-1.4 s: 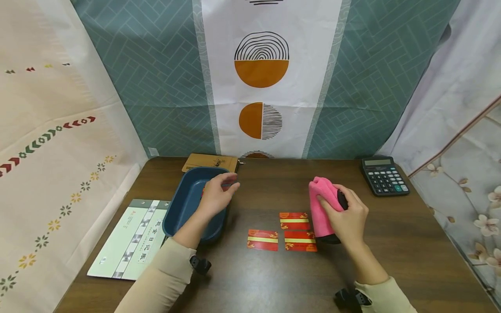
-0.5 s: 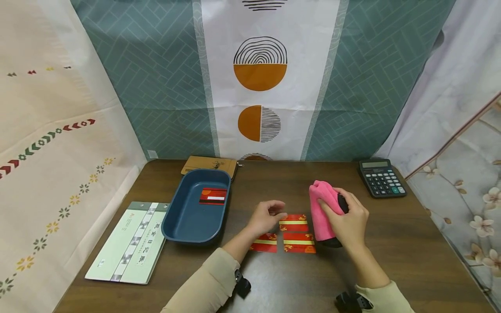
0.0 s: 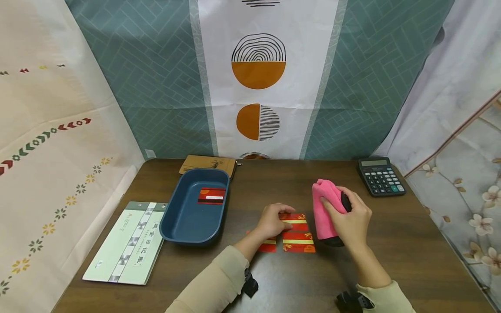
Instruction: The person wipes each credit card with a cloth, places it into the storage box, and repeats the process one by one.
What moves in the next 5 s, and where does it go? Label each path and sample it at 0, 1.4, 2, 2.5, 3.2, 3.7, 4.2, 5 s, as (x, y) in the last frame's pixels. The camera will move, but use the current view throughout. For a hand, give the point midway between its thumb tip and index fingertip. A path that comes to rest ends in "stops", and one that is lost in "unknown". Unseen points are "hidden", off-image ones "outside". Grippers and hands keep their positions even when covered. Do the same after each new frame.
pink and black cloth: (328, 209) (330, 209) (322, 210) (304, 208) (311, 204) (301, 208) (324, 202) (319, 204)
red credit card: (294, 222) (284, 217) (281, 198) (288, 199) (290, 199) (285, 201) (288, 197) (280, 195)
left hand: (292, 219) (279, 217) (272, 198) (281, 194) (279, 195) (282, 197) (272, 196) (266, 193)
right hand: (330, 193) (331, 192) (321, 193) (302, 194) (310, 190) (301, 194) (325, 187) (320, 189)

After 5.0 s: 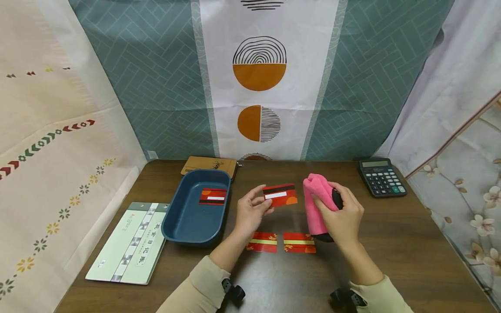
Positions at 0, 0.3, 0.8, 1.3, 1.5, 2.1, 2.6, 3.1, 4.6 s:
pink and black cloth: (319, 204) (313, 208) (310, 209) (309, 208) (302, 209) (298, 210) (315, 206) (324, 206) (323, 210)
red credit card: (280, 196) (282, 195) (283, 198) (287, 199) (286, 200) (283, 202) (284, 200) (256, 188) (213, 195)
left hand: (267, 193) (268, 193) (270, 194) (276, 196) (279, 196) (280, 198) (268, 197) (240, 182) (201, 184)
right hand: (320, 189) (312, 192) (309, 193) (306, 194) (302, 195) (298, 196) (315, 192) (324, 192) (324, 194)

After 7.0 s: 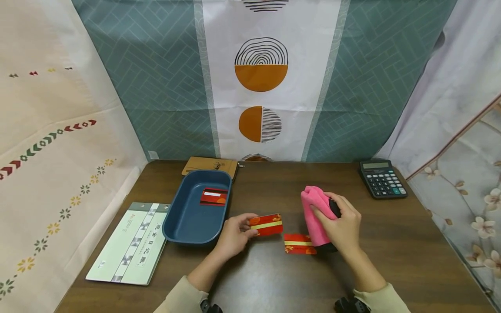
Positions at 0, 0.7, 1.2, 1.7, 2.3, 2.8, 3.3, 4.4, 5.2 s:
pink and black cloth: (318, 216) (299, 216) (298, 215) (295, 215) (325, 206) (328, 209) (320, 212) (304, 214) (296, 215)
red credit card: (266, 225) (279, 205) (281, 205) (282, 203) (283, 201) (280, 198) (275, 200) (283, 201) hidden
left hand: (257, 226) (274, 202) (280, 202) (280, 203) (268, 198) (265, 201) (263, 201) (272, 199) (280, 201)
right hand: (317, 200) (296, 203) (298, 201) (296, 202) (326, 191) (330, 194) (319, 196) (301, 199) (294, 201)

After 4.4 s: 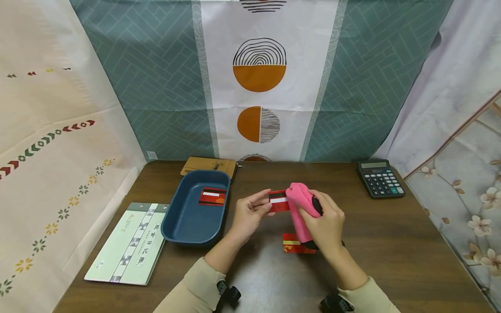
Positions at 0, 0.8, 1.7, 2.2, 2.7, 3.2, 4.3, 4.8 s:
pink and black cloth: (302, 213) (294, 214) (323, 207) (324, 208) (322, 211) (325, 211) stops
red credit card: (281, 201) hidden (261, 189) (211, 175) (212, 195) stops
left hand: (270, 199) (279, 201) (245, 186) (196, 174) (199, 191) (201, 185) (278, 221) (291, 244)
right hand: (299, 199) (292, 201) (324, 192) (326, 194) (323, 197) (327, 197) stops

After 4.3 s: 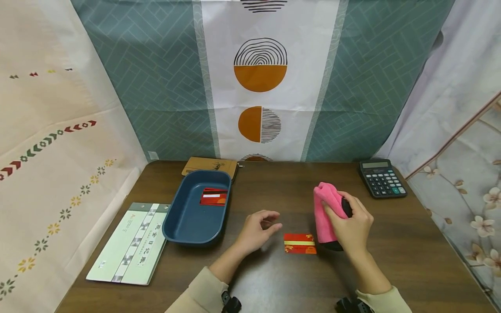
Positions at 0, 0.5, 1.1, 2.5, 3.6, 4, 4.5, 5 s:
pink and black cloth: (330, 213) (328, 214) (327, 214) (299, 211) (327, 203) (308, 209) (291, 214) (294, 213)
red credit card: (300, 243) (300, 244) (288, 245) hidden (280, 199) (281, 197) (281, 203) (281, 209)
left hand: (279, 221) (292, 244) (279, 241) (283, 199) (266, 200) (268, 197) (276, 199) (278, 200)
right hand: (331, 198) (328, 199) (327, 199) (300, 196) (329, 188) (308, 193) (290, 199) (294, 200)

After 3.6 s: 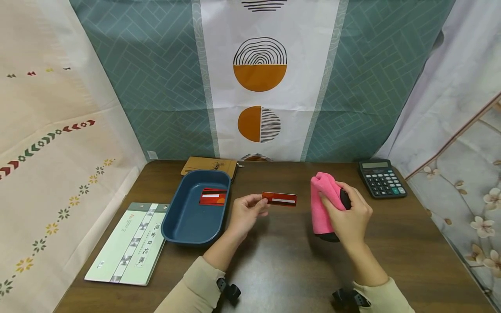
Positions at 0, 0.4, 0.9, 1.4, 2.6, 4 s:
pink and black cloth: (326, 203) (308, 210) (291, 214) (294, 214) (318, 205) (319, 215)
red credit card: (279, 199) (279, 198) (279, 204) (280, 210) (262, 194) (213, 194)
left hand: (266, 200) (267, 197) (275, 199) (278, 200) (248, 189) (199, 191)
right hand: (328, 188) (308, 194) (290, 199) (294, 200) (319, 191) (316, 196)

